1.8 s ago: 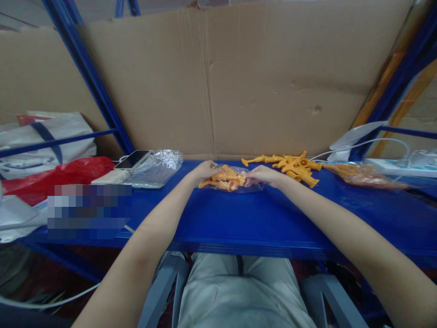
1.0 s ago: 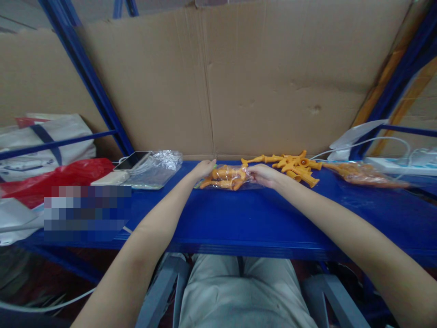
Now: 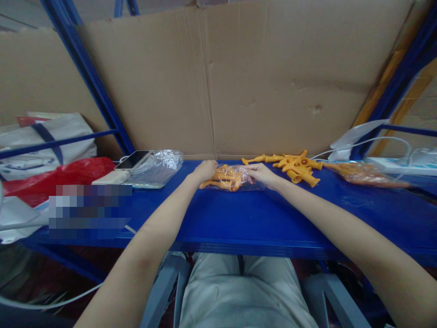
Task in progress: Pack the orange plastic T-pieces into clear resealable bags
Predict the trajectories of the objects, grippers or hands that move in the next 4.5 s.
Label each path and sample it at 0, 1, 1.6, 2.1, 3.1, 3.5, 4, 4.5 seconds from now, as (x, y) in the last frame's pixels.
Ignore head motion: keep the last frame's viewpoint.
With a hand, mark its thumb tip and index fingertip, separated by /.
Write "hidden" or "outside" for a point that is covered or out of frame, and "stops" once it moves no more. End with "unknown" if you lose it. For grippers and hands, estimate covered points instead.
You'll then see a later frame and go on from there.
clear resealable bag filled with orange T-pieces: (228, 179) (227, 179) (227, 180) (232, 181) (232, 182) (237, 177) (243, 180) (243, 185)
left hand: (215, 165)/(218, 167) (216, 169)/(222, 165) (217, 169)/(225, 168) (228, 171)/(229, 169) (225, 161)/(217, 172) (225, 168)/(221, 166) (223, 165)/(226, 172) (223, 168)/(226, 168)
right hand: (239, 170)/(235, 172) (246, 158)/(242, 164) (245, 160)/(239, 163) (249, 156)/(246, 157) (248, 167)/(251, 176) (251, 167)/(253, 170) (252, 165)/(252, 170) (249, 170)/(252, 172)

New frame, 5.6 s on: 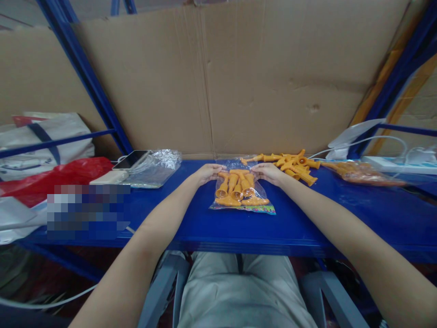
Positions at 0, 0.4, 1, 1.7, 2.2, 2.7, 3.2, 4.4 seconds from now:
left hand: (222, 169)/(226, 168) (223, 171)/(227, 167) (222, 173)/(227, 169) (217, 174)/(221, 176) (216, 173)/(219, 177) (218, 174)/(220, 177) (219, 172)/(219, 176) (229, 169)/(238, 169)
right hand: (251, 170)/(251, 170) (252, 169)/(250, 166) (255, 169)/(254, 167) (259, 174)/(255, 175) (258, 174)/(255, 178) (254, 173)/(252, 178) (248, 166)/(253, 175) (243, 182)/(239, 180)

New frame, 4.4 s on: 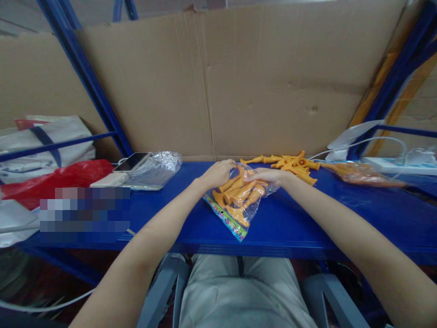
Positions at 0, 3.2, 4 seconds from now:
clear resealable bag filled with orange T-pieces: (238, 198) (372, 170) (365, 169)
left hand: (229, 171)/(238, 170) (217, 173)/(222, 172) (212, 172)/(216, 170)
right hand: (243, 184)/(239, 181) (339, 158)/(340, 151) (285, 175)/(277, 169)

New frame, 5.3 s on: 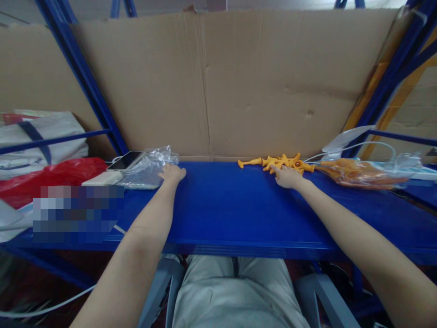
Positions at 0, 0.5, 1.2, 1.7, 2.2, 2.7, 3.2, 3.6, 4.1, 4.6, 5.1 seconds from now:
clear resealable bag with colorful header: (152, 165) (205, 160) (216, 172) (212, 172) (213, 173) stops
orange plastic T-piece: hidden hidden hidden (279, 170) (271, 170) (255, 174) (254, 181) (257, 181) (258, 182) (254, 173) (255, 174)
left hand: (182, 168)/(173, 164) (218, 176)/(223, 170) (225, 176)/(218, 183) (229, 182)/(230, 176) (237, 188)/(234, 173) (241, 190)/(238, 176) (237, 185)/(239, 177) (235, 184)/(241, 180) (236, 184)/(238, 185) (231, 179)/(237, 179) (232, 178)/(237, 178)
right hand: (275, 176)/(271, 165) (274, 176)/(271, 165) (277, 173)/(273, 166) (278, 169)/(273, 165) (272, 169)/(262, 162) (253, 175)/(245, 161) (252, 184)/(243, 175) (265, 184)/(262, 178) (271, 186)/(266, 179) (265, 175)/(259, 168) (266, 175)/(258, 168)

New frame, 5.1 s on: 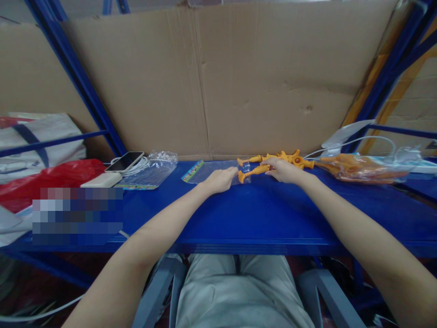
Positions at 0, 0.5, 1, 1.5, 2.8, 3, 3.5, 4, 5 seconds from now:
clear resealable bag with colorful header: (215, 172) (214, 176) (217, 176) (216, 178) (220, 168) (221, 169) (220, 170) (224, 168) (226, 168)
orange plastic T-piece: (255, 171) (246, 175) (238, 179) (238, 179) (227, 168) (225, 172) (222, 174) (225, 170) (218, 177)
left hand: (232, 177)/(236, 176) (237, 179)/(241, 179) (213, 168)/(211, 163) (194, 175)/(191, 175) (202, 165)/(204, 168) (204, 165)/(205, 167) (207, 167)/(203, 170) (209, 173)/(209, 169) (214, 165)/(209, 169)
right hand: (266, 172)/(258, 165) (253, 176)/(247, 169) (250, 180)/(246, 172) (250, 181)/(246, 173) (236, 172)/(235, 173) (236, 175)/(234, 172) (232, 177)/(230, 174) (236, 173)/(236, 171) (230, 181)/(225, 177)

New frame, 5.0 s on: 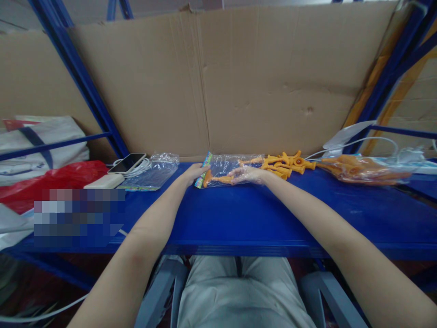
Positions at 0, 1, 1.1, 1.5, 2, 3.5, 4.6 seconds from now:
right hand: (231, 183)/(227, 178) (235, 180)/(232, 175) (235, 181)/(232, 175) (236, 181)/(232, 178) (234, 187)/(230, 183) (232, 188)/(227, 187) (272, 160)/(270, 162)

